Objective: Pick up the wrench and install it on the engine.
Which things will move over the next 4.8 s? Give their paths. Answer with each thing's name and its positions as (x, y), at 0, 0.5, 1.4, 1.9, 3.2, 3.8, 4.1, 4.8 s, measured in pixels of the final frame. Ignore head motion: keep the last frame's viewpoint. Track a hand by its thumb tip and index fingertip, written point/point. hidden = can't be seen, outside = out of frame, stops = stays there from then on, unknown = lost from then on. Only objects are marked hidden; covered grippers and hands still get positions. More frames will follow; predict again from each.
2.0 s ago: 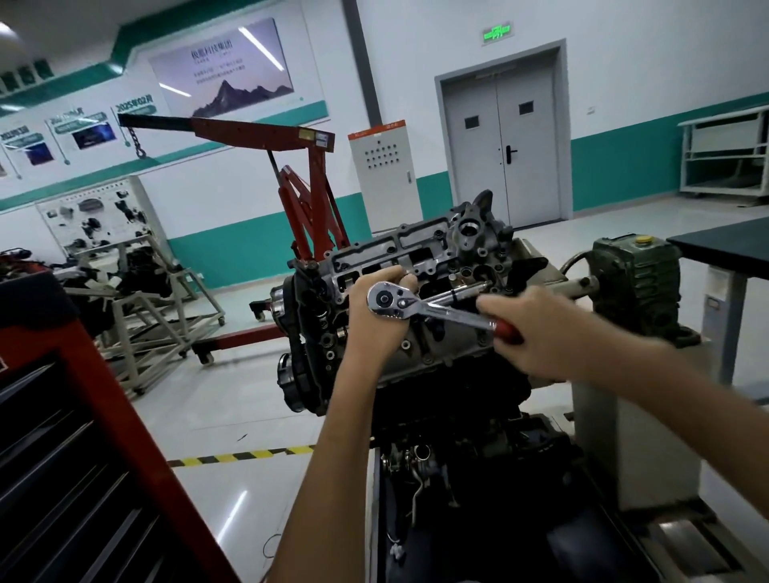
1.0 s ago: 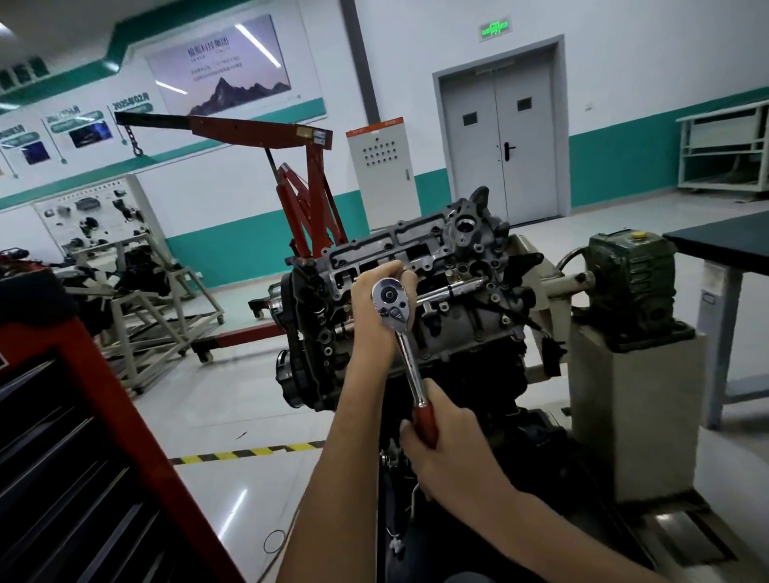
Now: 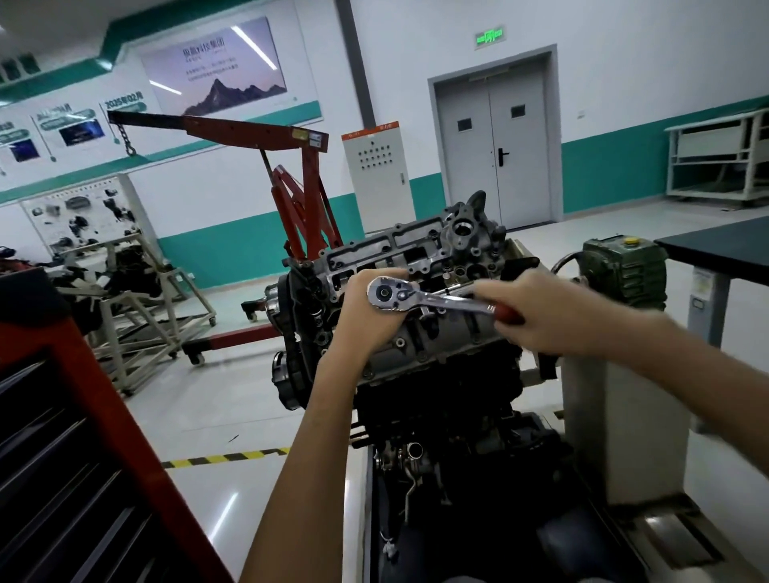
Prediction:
chrome ratchet wrench with red handle: (460, 304) (405, 367) (447, 318) (415, 368) (422, 360) (460, 324) (416, 362) (417, 362)
left hand: (412, 284)/(402, 307) (402, 279)/(398, 302) (412, 270)/(394, 306) (412, 256)/(405, 300) (396, 256)/(404, 299) (405, 257)/(405, 298) (401, 259)/(403, 298) (412, 259)/(406, 302)
right hand: (491, 323)/(479, 322) (401, 428)/(404, 425) (479, 351)/(466, 350) (401, 442)/(408, 438) (424, 414)/(437, 415) (487, 356)/(487, 353) (421, 417)/(429, 419) (418, 422)/(429, 421)

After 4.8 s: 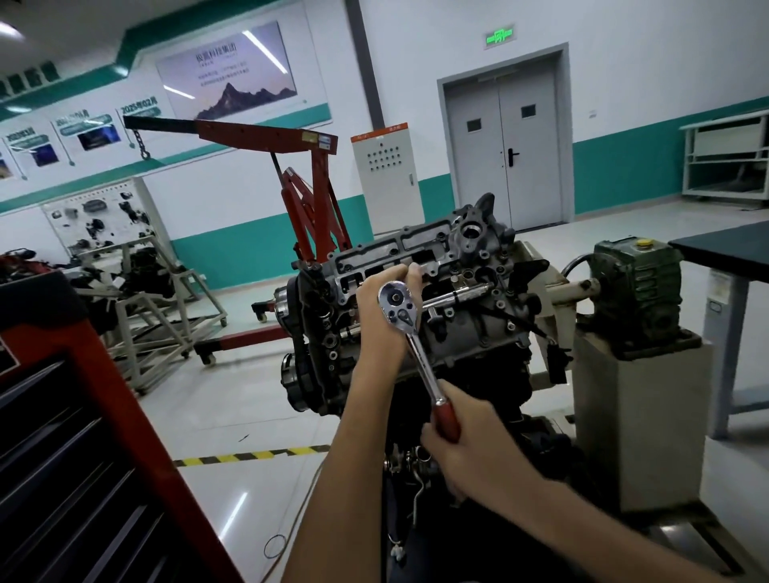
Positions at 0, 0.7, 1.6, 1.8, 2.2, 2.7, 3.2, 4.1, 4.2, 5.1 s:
chrome ratchet wrench with red handle: (424, 365) (422, 367) (442, 347) (464, 302) (409, 361) (433, 353) (474, 290) (454, 332) (439, 357) (422, 366)
left hand: (419, 263)/(413, 306) (424, 269)/(414, 304) (416, 284)/(406, 302) (417, 288)/(409, 297) (405, 279)/(398, 304) (406, 282)/(400, 303) (422, 292)/(410, 311) (413, 282)/(412, 301) (420, 276)/(412, 307) (410, 283)/(410, 307)
right hand: (425, 426)/(436, 425) (408, 428)/(419, 428) (462, 400)/(467, 395) (500, 319)/(492, 311) (412, 426)/(420, 420) (445, 407)/(451, 399) (514, 291)/(503, 284) (484, 367)/(478, 359) (443, 413)/(453, 408) (429, 423)/(430, 413)

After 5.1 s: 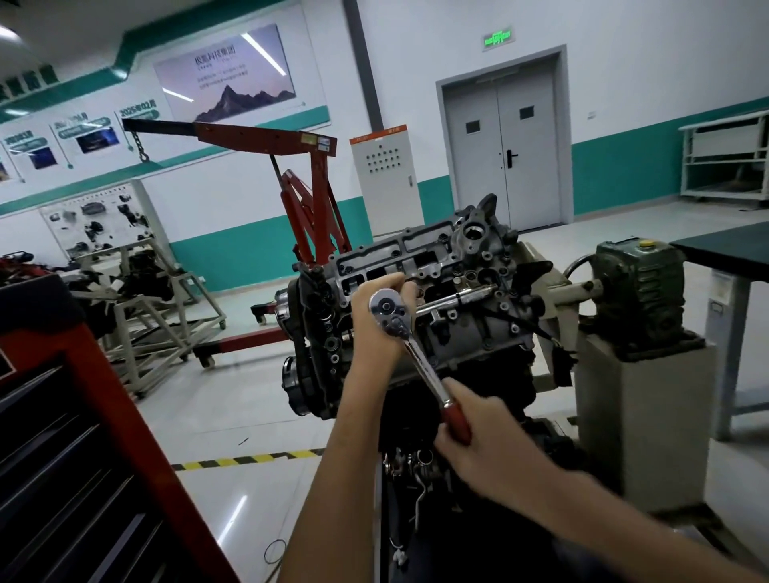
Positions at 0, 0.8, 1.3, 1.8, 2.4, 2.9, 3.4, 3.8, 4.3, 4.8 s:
chrome ratchet wrench with red handle: (427, 370) (447, 341) (423, 371) (464, 315) (466, 296) (418, 366) (441, 364) (458, 325) (424, 375) (467, 349)
left hand: (413, 286)/(414, 310) (414, 284)/(414, 295) (418, 278)/(415, 306) (416, 285)/(411, 302) (413, 293)/(409, 310) (405, 285)/(404, 308) (412, 289)/(417, 298) (416, 302)/(415, 311) (421, 284)/(410, 302) (426, 283)/(413, 306)
right hand: (435, 429)/(436, 419) (477, 390)/(467, 385) (411, 445)/(428, 443) (503, 341)/(493, 335) (512, 313)/(503, 311) (432, 434)/(435, 427) (451, 419)/(465, 414) (501, 362)/(489, 358) (412, 446)/(425, 441) (488, 399)/(493, 396)

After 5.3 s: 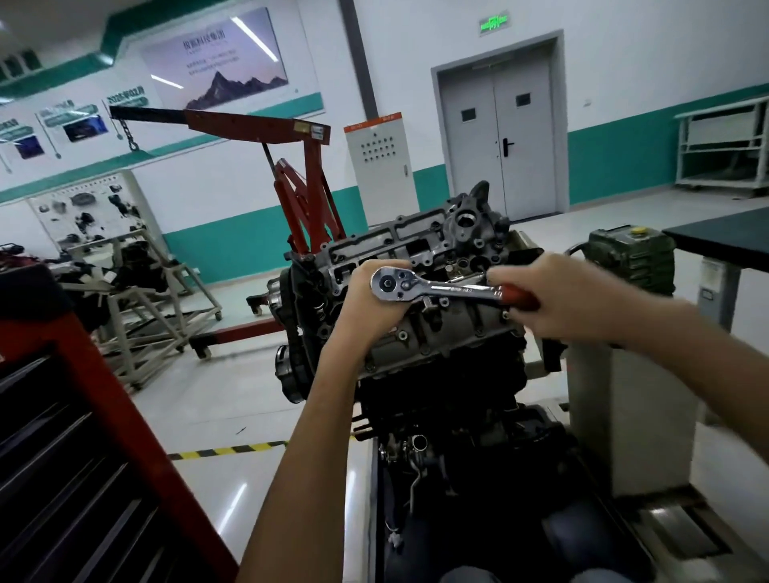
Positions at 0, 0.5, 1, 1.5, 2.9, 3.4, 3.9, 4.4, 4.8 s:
chrome ratchet wrench with red handle: (464, 291) (415, 358) (440, 346) (455, 289) (448, 314) (403, 356) (439, 335) (452, 294) (405, 361)
left hand: (410, 281)/(403, 293) (406, 272)/(394, 290) (410, 271)/(399, 289) (405, 284)/(399, 292) (399, 284)/(388, 292) (404, 269)/(399, 287) (396, 278)/(386, 294) (399, 287)/(397, 303) (402, 270)/(404, 275)
right hand: (509, 308)/(499, 306) (413, 427)/(420, 420) (456, 401)/(453, 389) (503, 299)/(492, 301) (489, 349)/(472, 346) (400, 427)/(411, 425) (466, 387)/(464, 379) (493, 320)/(479, 319) (390, 431)/(407, 427)

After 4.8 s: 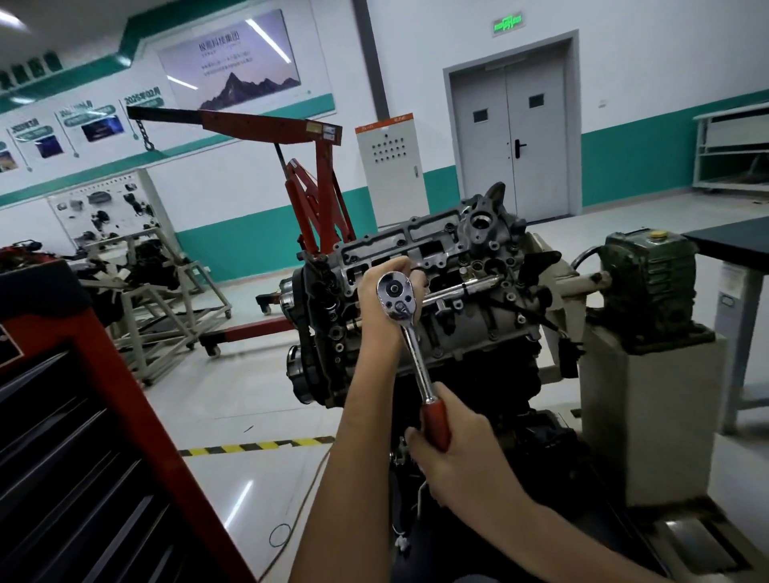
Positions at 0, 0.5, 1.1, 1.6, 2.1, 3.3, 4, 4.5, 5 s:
chrome ratchet wrench with red handle: (419, 364) (467, 331) (485, 286) (447, 350) (432, 359) (482, 301) (489, 298) (458, 348) (434, 366)
left hand: (417, 272)/(419, 277) (419, 286)/(411, 292) (430, 284)/(425, 285) (419, 285)/(414, 298) (418, 275)/(415, 286) (432, 280)/(429, 292) (434, 278)/(425, 286) (426, 280)/(426, 285) (426, 276)/(421, 284)
right hand: (403, 435)/(422, 432) (497, 377)/(490, 364) (530, 296)/(519, 293) (470, 411)/(463, 401) (425, 423)/(435, 413) (527, 321)/(513, 313) (536, 317)/(521, 309) (481, 409)/(479, 398) (420, 439)/(438, 435)

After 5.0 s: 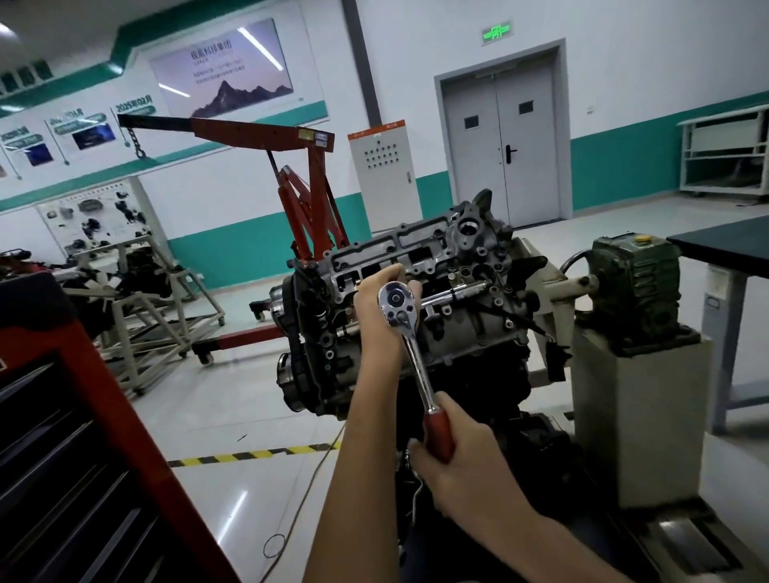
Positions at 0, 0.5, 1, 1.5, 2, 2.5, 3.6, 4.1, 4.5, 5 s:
chrome ratchet wrench with red handle: (421, 373) (461, 320) (454, 320) (402, 375) (435, 345) (460, 302) (401, 371) (443, 354) (436, 346) (418, 371)
left hand: (412, 282)/(407, 291) (411, 291)/(396, 299) (413, 285)/(403, 306) (400, 263)/(401, 304) (395, 265)/(398, 305) (418, 277)/(399, 313) (400, 266)/(399, 298) (409, 277)/(405, 309) (407, 282)/(409, 295) (415, 271)/(416, 299)
right hand: (407, 446)/(425, 441) (504, 349)/(491, 344) (472, 355)/(483, 359) (386, 445)/(404, 450) (447, 389)/(457, 391) (492, 323)/(499, 321) (389, 431)/(406, 434) (456, 401)/(468, 402) (461, 393)/(468, 394) (399, 432)/(414, 438)

